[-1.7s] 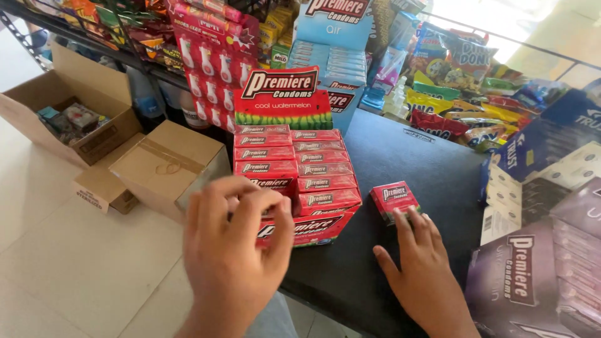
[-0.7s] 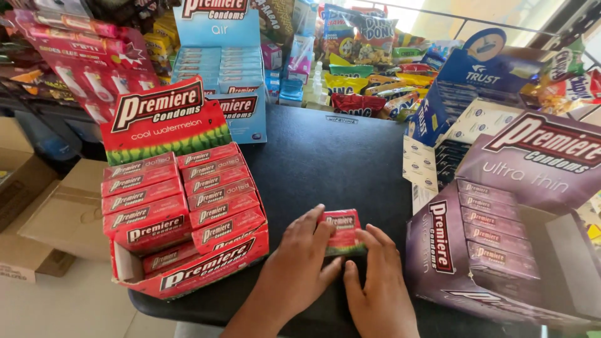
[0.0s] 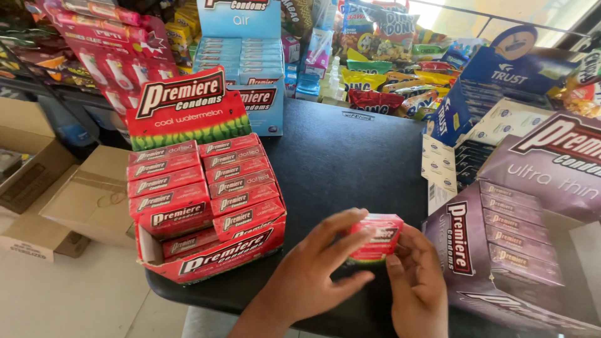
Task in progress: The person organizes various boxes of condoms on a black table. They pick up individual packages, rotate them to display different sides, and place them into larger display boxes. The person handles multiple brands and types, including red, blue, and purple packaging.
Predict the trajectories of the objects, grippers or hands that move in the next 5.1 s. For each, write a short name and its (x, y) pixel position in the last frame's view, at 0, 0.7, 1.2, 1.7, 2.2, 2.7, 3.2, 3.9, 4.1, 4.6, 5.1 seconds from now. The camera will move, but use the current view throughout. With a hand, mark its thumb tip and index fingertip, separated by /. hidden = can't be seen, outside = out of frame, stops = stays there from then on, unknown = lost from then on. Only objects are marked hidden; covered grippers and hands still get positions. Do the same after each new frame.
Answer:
small red condom pack: (376, 238) (143, 237) (164, 204) (180, 211) (327, 151) stops
red Premiere watermelon display box: (205, 190) (205, 190) (205, 190) (205, 190) (208, 196) (338, 193) (354, 140) (354, 140) (356, 139) (349, 132) (340, 115)
light blue Premiere Air display box: (240, 64) (240, 64) (240, 64) (240, 64) (240, 64) (240, 64) (240, 64) (241, 64) (241, 61) (235, 60) (252, 86)
left hand: (365, 274)/(366, 226) (108, 278)/(56, 263) (116, 240)/(87, 211) (144, 242)/(115, 216) (177, 243)/(118, 194) (294, 224)/(268, 165) (263, 92)/(237, 77) (237, 86)/(204, 82) (233, 86)/(202, 84) (216, 89)/(206, 70) (224, 110)/(216, 83)
right hand: (391, 257)/(400, 226) (396, 267)/(387, 260) (389, 265)/(382, 259) (379, 265)/(371, 261) (254, 256)/(265, 213) (357, 266)/(388, 224) (362, 199)/(404, 149) (342, 199)/(401, 166) (346, 198)/(404, 162) (339, 186)/(397, 159) (331, 163)/(387, 131)

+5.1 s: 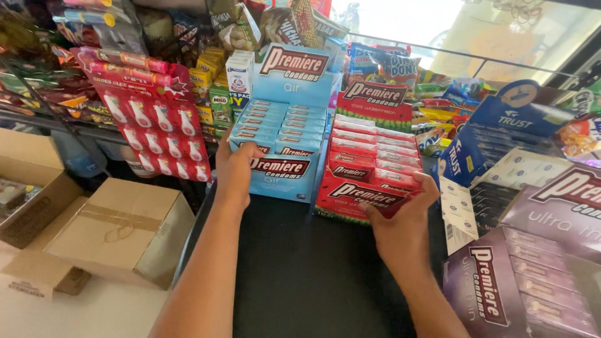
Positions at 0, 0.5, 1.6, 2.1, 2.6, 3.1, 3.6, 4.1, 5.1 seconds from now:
red Premiere watermelon display box: (372, 158) (377, 154) (383, 146) (383, 144) (367, 109) stops
purple Premiere Ultra Thin display box: (538, 268) (538, 268) (538, 268) (538, 268) (538, 268) (548, 269) (461, 278) (387, 240) (376, 219)
left hand: (256, 151)/(247, 124) (259, 154)/(239, 122) (387, 192)/(381, 161) (408, 180)/(399, 156) (425, 198)/(422, 156) (500, 302)/(475, 237) (448, 229)/(424, 219) (364, 192)/(332, 188) (340, 165)/(322, 145)
right hand: (362, 203)/(418, 174) (366, 202)/(424, 176) (376, 198)/(420, 175) (379, 205)/(423, 179) (486, 246)/(492, 229) unknown

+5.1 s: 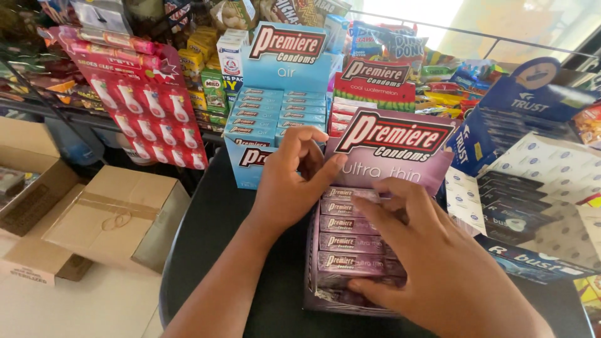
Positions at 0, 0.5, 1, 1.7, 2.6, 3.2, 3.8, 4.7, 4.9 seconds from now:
purple Premiere Ultra Thin display box: (377, 214) (381, 213) (378, 212) (370, 211) (372, 208) (375, 207) (382, 203) stops
bunch of purple condom packs: (350, 225) (353, 234) (349, 229) (370, 230) (403, 219) (410, 220) (419, 218) (341, 198) (341, 198)
small purple condom pack: (350, 264) (358, 275) (347, 268) (369, 267) (406, 242) (412, 242) (420, 240) (365, 205) (364, 205)
left hand: (341, 160)/(322, 138) (345, 171)/(330, 133) (340, 184)/(340, 132) (337, 191)/(343, 142) (334, 191)/(339, 133) (336, 187)/(321, 147) (393, 263)/(393, 235) (347, 217)/(350, 194) (346, 212)/(350, 193)
right hand: (356, 290)/(362, 203) (361, 297)/(364, 211) (345, 291)/(363, 199) (374, 282)/(384, 200) (404, 256)/(410, 188) (406, 257)/(416, 205) (422, 259)/(428, 212) (441, 246)/(438, 212) (444, 250)/(443, 215)

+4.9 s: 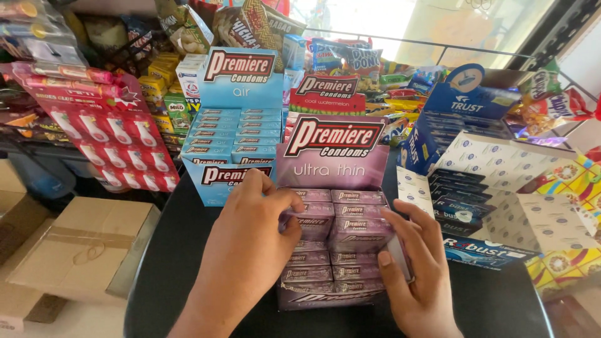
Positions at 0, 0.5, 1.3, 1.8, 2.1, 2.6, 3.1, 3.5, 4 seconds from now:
purple Premiere Ultra Thin display box: (332, 214) (332, 214) (332, 219) (299, 215) (255, 209) (250, 206) stops
small purple condom pack: (308, 217) (302, 218) (228, 207) stops
Robust box with white patterned flaps: (479, 203) (479, 203) (473, 200) (465, 213) (455, 233) (420, 249) (409, 250) (397, 248) (396, 243)
dark Robust condom pack: (459, 216) (459, 216) (459, 216) (459, 216) (459, 216) (459, 216) (459, 216) (380, 273) (382, 270)
left hand: (293, 225)/(293, 208) (302, 222)/(284, 207) (301, 227)/(276, 199) (250, 224)/(256, 198) (207, 209)/(211, 184) (186, 192)/(186, 166) (385, 323)/(382, 303) (378, 324)/(367, 318) (378, 321)/(366, 317)
right hand: (385, 252)/(383, 219) (379, 253)/(380, 227) (449, 242)/(450, 222) (441, 263)/(435, 249) (416, 286)/(409, 265) (392, 315)/(380, 289) (414, 285)/(423, 255) (380, 266)/(389, 219) (389, 282)/(401, 233)

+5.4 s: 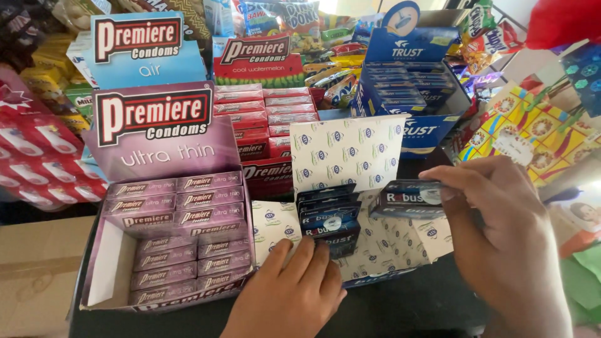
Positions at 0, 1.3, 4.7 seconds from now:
Robust box with white patterned flaps: (352, 208) (358, 214) (384, 130)
left hand: (341, 298)/(327, 271) (331, 298)/(328, 286) (364, 167)/(367, 157)
right hand: (443, 194)/(431, 175) (370, 297)/(381, 268) unknown

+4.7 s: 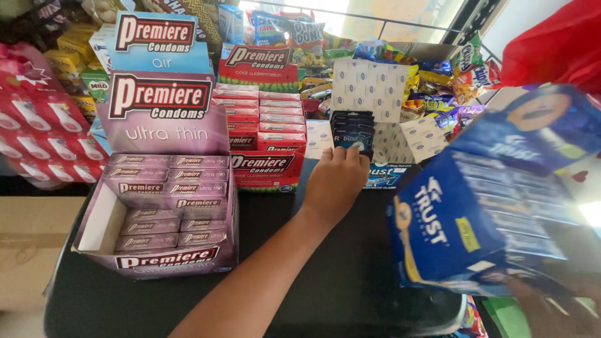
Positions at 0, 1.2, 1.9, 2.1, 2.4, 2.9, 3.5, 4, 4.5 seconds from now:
Robust box with white patterned flaps: (368, 136) (363, 105) stops
small blue Trust condom pack: hidden (334, 235) (334, 235) (334, 235) (334, 237) (397, 226) (378, 213) (372, 216) (372, 216)
left hand: (352, 170)/(355, 161) (333, 245)/(329, 229) (326, 247)/(322, 228) (327, 246)/(323, 228) (329, 249)/(325, 225) (327, 244)/(324, 225) stops

